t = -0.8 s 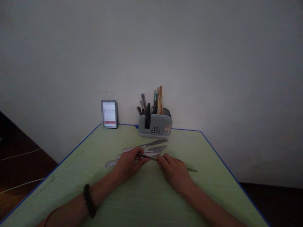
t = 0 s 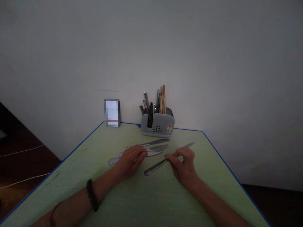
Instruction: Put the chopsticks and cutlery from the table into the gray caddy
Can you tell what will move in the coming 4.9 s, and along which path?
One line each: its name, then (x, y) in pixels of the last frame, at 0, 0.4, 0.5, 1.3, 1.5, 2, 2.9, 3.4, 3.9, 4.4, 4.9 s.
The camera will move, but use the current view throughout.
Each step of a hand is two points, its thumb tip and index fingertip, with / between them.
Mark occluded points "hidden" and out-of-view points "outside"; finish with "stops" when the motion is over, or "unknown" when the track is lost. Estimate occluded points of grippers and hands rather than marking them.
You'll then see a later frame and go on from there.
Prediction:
silver table knife: (169, 159) (171, 163) (172, 159) (169, 163) (171, 159) (170, 158) (183, 109) (160, 103) (157, 106) (155, 108) (158, 109)
left hand: (144, 153)/(146, 156) (145, 153)/(147, 154) (145, 153)/(146, 149) (146, 154)/(146, 150) (149, 159)/(148, 152) (149, 157)/(147, 157) (144, 148)/(145, 149) (144, 150)/(145, 153) (144, 151)/(145, 153) (145, 152)/(145, 154) (144, 154)/(147, 148)
right hand: (171, 157)/(165, 155) (172, 159)/(164, 158) (172, 159)/(167, 158) (170, 157)/(164, 161) (173, 150)/(167, 156) (172, 150)/(167, 157) (189, 103)/(184, 108) (158, 98)/(160, 105) unknown

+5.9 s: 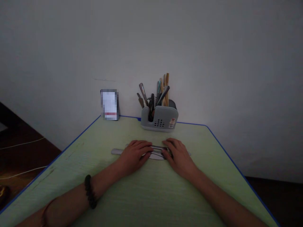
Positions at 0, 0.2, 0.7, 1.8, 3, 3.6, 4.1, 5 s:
silver table knife: (141, 154) (141, 154) (144, 153) (155, 152) (161, 146) (163, 142) (161, 140) (177, 92)
silver table knife: (153, 152) (153, 151) (155, 146) (157, 142) stops
silver table knife: (160, 148) (158, 142) (156, 139) stops
left hand: (149, 153)/(153, 149) (147, 152)/(149, 143) (147, 152)/(148, 144) (149, 152)/(148, 152) (149, 153)/(149, 159) (142, 137)/(143, 136) (139, 132)/(139, 133) (140, 133)/(143, 134)
right hand: (164, 150)/(163, 142) (165, 149)/(162, 141) (162, 153)/(158, 148) (160, 154)/(160, 152) (169, 140)/(166, 143) (172, 139)/(170, 139) (173, 138)/(170, 139) (191, 78)/(184, 90)

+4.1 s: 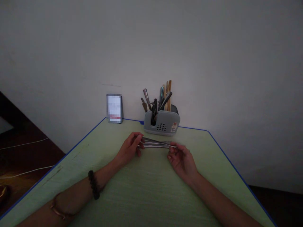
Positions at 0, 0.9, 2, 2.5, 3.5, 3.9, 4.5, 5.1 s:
silver table knife: (163, 144) (180, 100) (162, 106) stops
silver table knife: (159, 146) (159, 146) (159, 146) (158, 146) (163, 149) (163, 149) (164, 151) (165, 152)
left hand: (142, 135)/(142, 136) (143, 136)/(146, 137) (143, 142)/(145, 142) (145, 145)/(147, 143) (146, 144)/(146, 145) (146, 143)/(146, 145) (145, 142)/(145, 143) (142, 137)/(144, 141)
right hand: (175, 142)/(172, 143) (192, 88)/(186, 98) (167, 103)/(165, 106) (160, 150)/(157, 145) (159, 150)/(156, 147) (159, 150)/(157, 147) (158, 150)/(157, 148) (156, 151)/(158, 151)

